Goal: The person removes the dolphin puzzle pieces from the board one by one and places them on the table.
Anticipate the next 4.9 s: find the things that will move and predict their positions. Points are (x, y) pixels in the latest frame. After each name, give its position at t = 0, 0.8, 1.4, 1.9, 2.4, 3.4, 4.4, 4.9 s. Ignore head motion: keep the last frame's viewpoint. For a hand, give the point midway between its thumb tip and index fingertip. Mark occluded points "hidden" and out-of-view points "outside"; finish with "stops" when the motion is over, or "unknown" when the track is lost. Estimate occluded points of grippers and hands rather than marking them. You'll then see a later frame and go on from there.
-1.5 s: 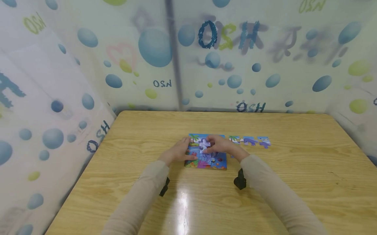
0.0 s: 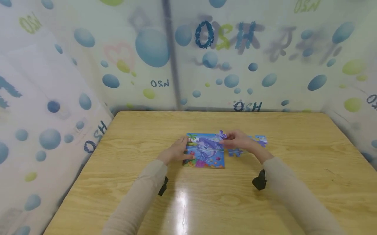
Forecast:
dolphin body puzzle piece: (223, 136) (250, 147) (251, 154) stops
right hand: (221, 143) (251, 152) (252, 157) (253, 157) (254, 153) (209, 147) stops

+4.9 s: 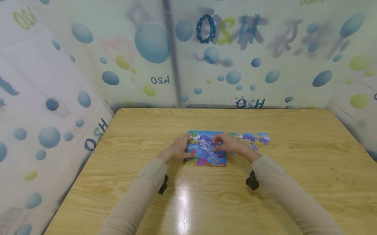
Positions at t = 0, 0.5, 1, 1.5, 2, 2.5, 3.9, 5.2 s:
blue water puzzle piece: (217, 144) (220, 142) (232, 140) (261, 141) (271, 149) (269, 150) hidden (270, 151)
right hand: (210, 148) (212, 144) (226, 145) (255, 145) (267, 149) (267, 149) (227, 143) (189, 154)

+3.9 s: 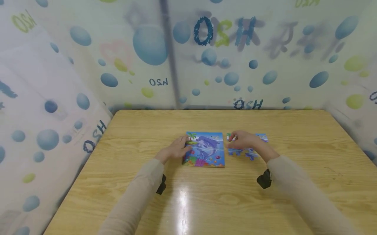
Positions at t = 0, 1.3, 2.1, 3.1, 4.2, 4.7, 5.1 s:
green coral corner puzzle piece: (190, 159) (191, 155) (192, 151) (229, 157) (237, 164) stops
right hand: (225, 144) (188, 156) (190, 152) (225, 154) (236, 160) (233, 165) (235, 167)

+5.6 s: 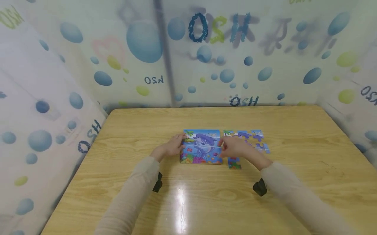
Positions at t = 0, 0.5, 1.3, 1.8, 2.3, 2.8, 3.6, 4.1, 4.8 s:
pink coral puzzle piece: (200, 157) (199, 157) (199, 156) (202, 154) (225, 151) (251, 160) (252, 164) stops
right hand: (215, 152) (198, 156) (197, 157) (199, 155) (223, 151) (249, 159) (253, 161) (235, 151) (207, 153)

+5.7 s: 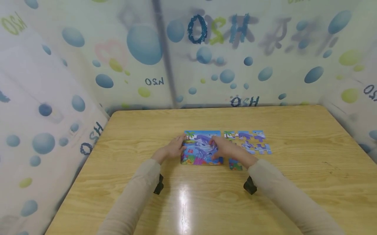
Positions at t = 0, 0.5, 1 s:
red fish corner puzzle piece: (214, 155) (224, 153) (255, 147)
right hand: (207, 152) (220, 153) (252, 155)

